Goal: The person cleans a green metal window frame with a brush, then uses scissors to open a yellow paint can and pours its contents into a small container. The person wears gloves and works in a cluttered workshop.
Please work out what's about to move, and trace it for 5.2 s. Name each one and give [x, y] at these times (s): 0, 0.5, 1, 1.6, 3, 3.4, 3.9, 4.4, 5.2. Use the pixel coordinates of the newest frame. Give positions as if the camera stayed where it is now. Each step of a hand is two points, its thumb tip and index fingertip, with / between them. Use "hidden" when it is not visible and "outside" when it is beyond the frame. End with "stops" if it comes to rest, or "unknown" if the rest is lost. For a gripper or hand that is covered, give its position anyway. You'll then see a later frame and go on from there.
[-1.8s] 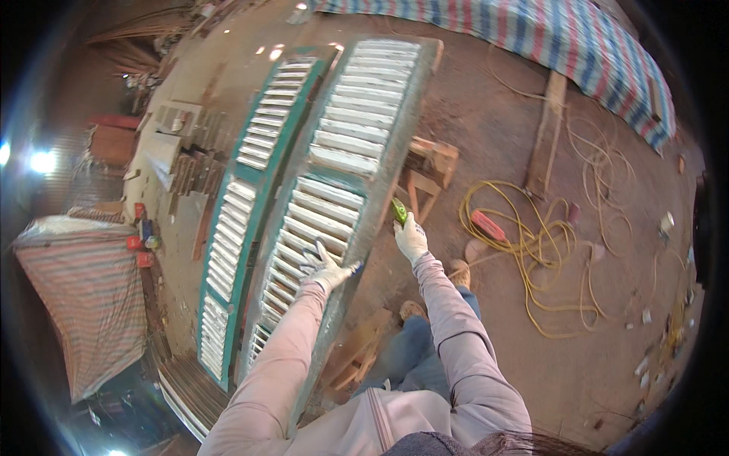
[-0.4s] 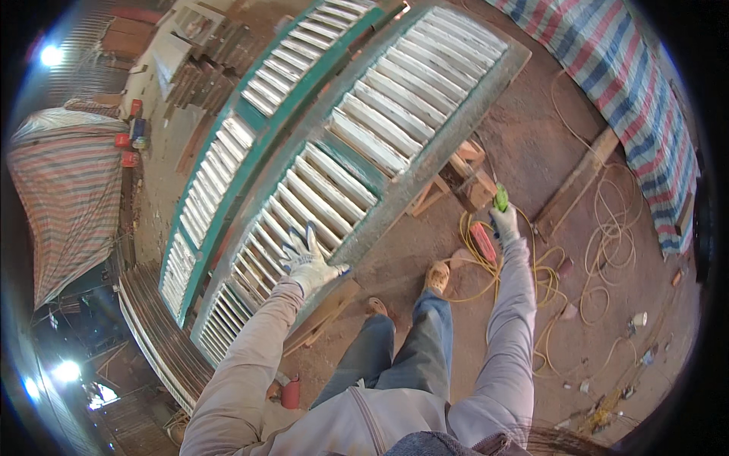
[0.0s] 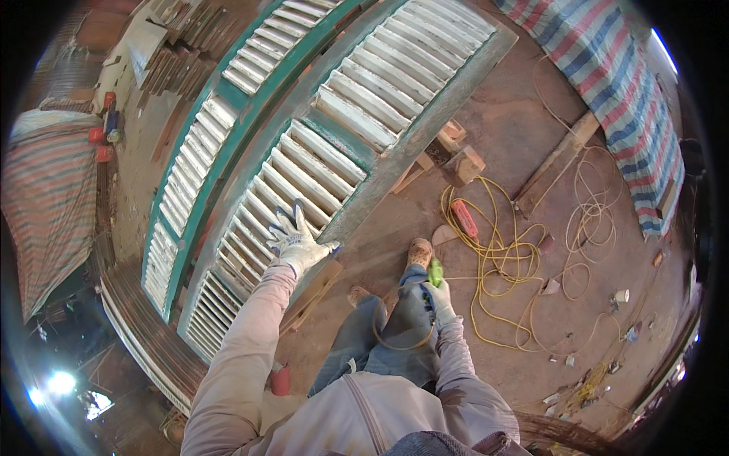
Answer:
green air blow gun: [435, 272] [388, 220] hidden hidden hidden [303, 308] [326, 307] [371, 368] [281, 403]
thin orange air hose: [406, 348] [372, 268] [384, 249] hidden hidden [327, 341] [348, 340] [389, 371] [296, 431]
left hand: [336, 246]/[292, 204] [340, 244]/[295, 203] [346, 250]/[303, 210] [345, 258]/[304, 219] [324, 308]/[292, 282] [236, 335]/[217, 333] [238, 334]/[219, 331] [223, 353]/[214, 359] [225, 353]/[235, 348]
right hand: [421, 283]/[425, 278] [377, 232]/[379, 234] [365, 186]/[365, 191] [375, 197]/[377, 202] [317, 276]/[322, 273] [298, 312]/[302, 307] [328, 317]/[328, 308] [369, 372]/[374, 365] [279, 404]/[285, 404]

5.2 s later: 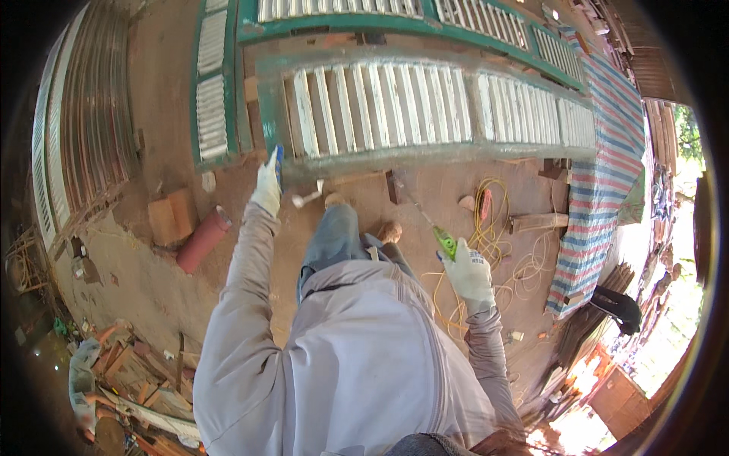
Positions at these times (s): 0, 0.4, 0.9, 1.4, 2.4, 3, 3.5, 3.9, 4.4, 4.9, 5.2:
green air blow gun: [445, 243] [422, 105] [386, 117] [390, 129] [384, 35] [418, 259] [441, 271] [493, 254] [522, 220] [578, 218] [561, 249]
thin orange air hose: [439, 291] [451, 252] [427, 238] [428, 181] [442, 171] [474, 266] [484, 300] [498, 326] [537, 297] [548, 252] [541, 282]
left hand: [276, 148]/[284, 153] [280, 156]/[283, 164] [266, 132]/[272, 140] [257, 18]/[264, 31] [268, 22]/[250, 7] [359, 139]/[365, 108] [374, 157]/[362, 112] [356, 157]/[349, 112] [402, 148]/[400, 119] [496, 141]/[496, 159] [488, 122]/[494, 133]
right hand: [451, 241]/[467, 241] [429, 109]/[446, 107] [389, 112]/[406, 107] [372, 127]/[389, 137] [379, 40]/[389, 51] [418, 260]/[421, 249] [444, 273]/[450, 267] [484, 257]/[488, 261] [520, 226]/[522, 227] [573, 215]/[568, 218] [560, 246]/[556, 248]

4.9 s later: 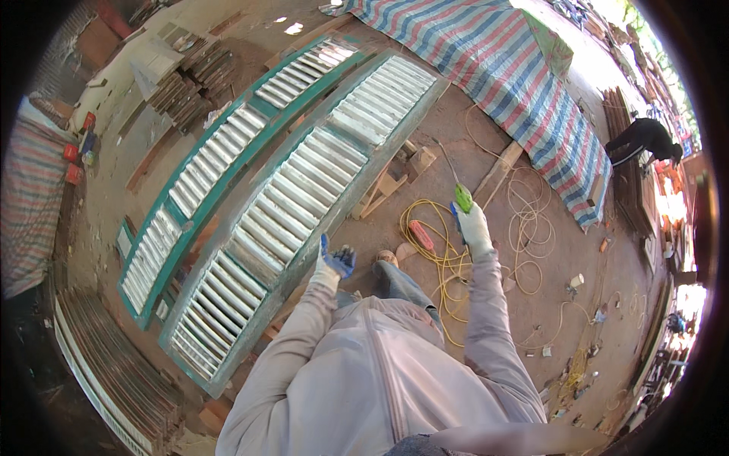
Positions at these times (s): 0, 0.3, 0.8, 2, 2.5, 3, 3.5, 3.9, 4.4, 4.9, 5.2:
green air blow gun: [464, 198] [475, 258] [453, 242] [314, 107] [352, 191] [317, 305] [298, 366] [345, 401] [439, 373] [452, 386] [452, 386]
thin orange air hose: [458, 274] [479, 306] [477, 268] [380, 185] hidden hidden hidden [473, 381] outside outside [530, 334]
left hand: [320, 234]/[338, 244] [311, 217]/[330, 212] [313, 225]/[326, 222] [392, 380]/[399, 378] [330, 361]/[320, 368] [318, 417]/[329, 407] [345, 445]/[349, 428] [408, 454]/[403, 437] [509, 397]/[493, 401] [498, 434]/[502, 428] [535, 389]/[537, 382]
right hand: [451, 207]/[456, 210] [474, 247]/[475, 248] [455, 234]/[459, 232] [300, 137]/[311, 143] [354, 265]/[349, 258] [328, 406]/[321, 404] [316, 431]/[313, 432] outside outside [470, 453]/[468, 455] outside

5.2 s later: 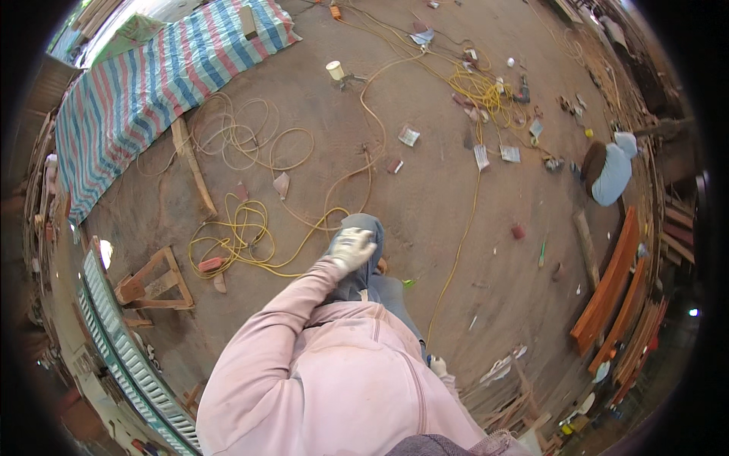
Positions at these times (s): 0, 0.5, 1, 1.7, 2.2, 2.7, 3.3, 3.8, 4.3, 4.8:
thin orange air hose: [330, 194] [358, 145] [373, 165] [395, 149] [471, 146] [546, 128] hidden hidden hidden hidden
spray gun with cream cup: [341, 75] [341, 75] [338, 74] [351, 81] [491, 74] [578, 78] [599, 42] [627, 65] [639, 104] [608, 127]
left hand: [371, 245]/[367, 234] [328, 130]/[325, 133] [339, 91]/[341, 78] [342, 100]/[343, 94] [464, 105]/[468, 100] [533, 105]/[543, 109] [562, 67]/[560, 71] [595, 78]/[593, 84] [613, 117]/[614, 119] [588, 92]/[588, 95]
right hand: [431, 350]/[431, 356] [416, 262]/[424, 269] [392, 233]/[396, 248] [402, 230]/[405, 240] [492, 176]/[495, 182] [556, 130]/[563, 128] [580, 87]/[580, 87] [608, 102]/[605, 99] [614, 116]/[612, 120] [593, 143]/[593, 149]

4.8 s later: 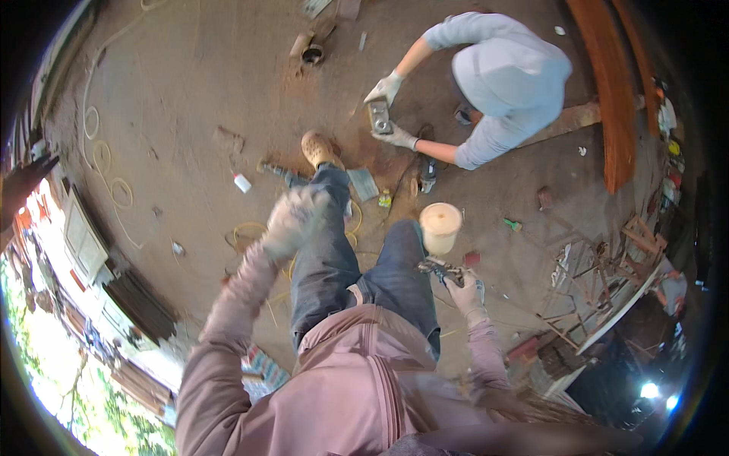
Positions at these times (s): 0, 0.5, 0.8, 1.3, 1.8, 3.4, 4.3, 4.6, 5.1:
spray gun with cream cup: [442, 249] [446, 193] [456, 178] [451, 177] [424, 144] hidden hidden hidden hidden
yellow rectangular metal can: [379, 116] [379, 116] [378, 130] [352, 88] [339, 78] [338, 76] [272, 80] [267, 75] [268, 75]
red-handled scissors: hidden hidden hidden hidden hidden [374, 109] [309, 79] [291, 73] [284, 69]
left hand: [324, 222]/[327, 197] [359, 125]/[374, 115] [370, 121]/[386, 119] [344, 92]/[347, 73] [330, 88]/[329, 68] [343, 98]/[341, 76] [280, 85]/[265, 73] [275, 79]/[258, 69] [274, 79]/[261, 65]
right hand: [444, 278]/[453, 273] [447, 221]/[448, 218] [451, 199]/[452, 200] [453, 195]/[458, 197] [335, 167]/[333, 164] [375, 113]/[374, 111] [323, 84]/[310, 70] [299, 74]/[287, 65] [287, 69]/[288, 65]

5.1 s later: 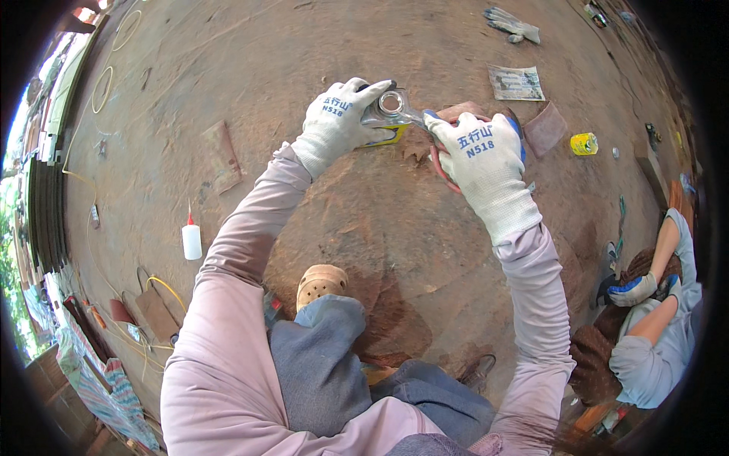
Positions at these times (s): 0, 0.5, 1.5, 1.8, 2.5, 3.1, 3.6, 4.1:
red-handled scissors: [433, 135] [415, 133] [416, 137] [416, 112] [404, 133] [410, 123] [384, 131] [430, 125]
left hand: [384, 131]/[387, 84] [385, 129]/[381, 82] [379, 131]/[372, 90] [378, 130]/[371, 90] [377, 129]/[366, 86] [375, 127]/[365, 86] [375, 125]/[362, 86] [378, 131]/[371, 87]
right hand: [434, 141]/[438, 134] [421, 142]/[426, 130] [425, 151]/[422, 124] [425, 129]/[423, 121] [398, 153]/[402, 123] [415, 139]/[407, 122] [375, 147]/[386, 127] [434, 144]/[428, 132]

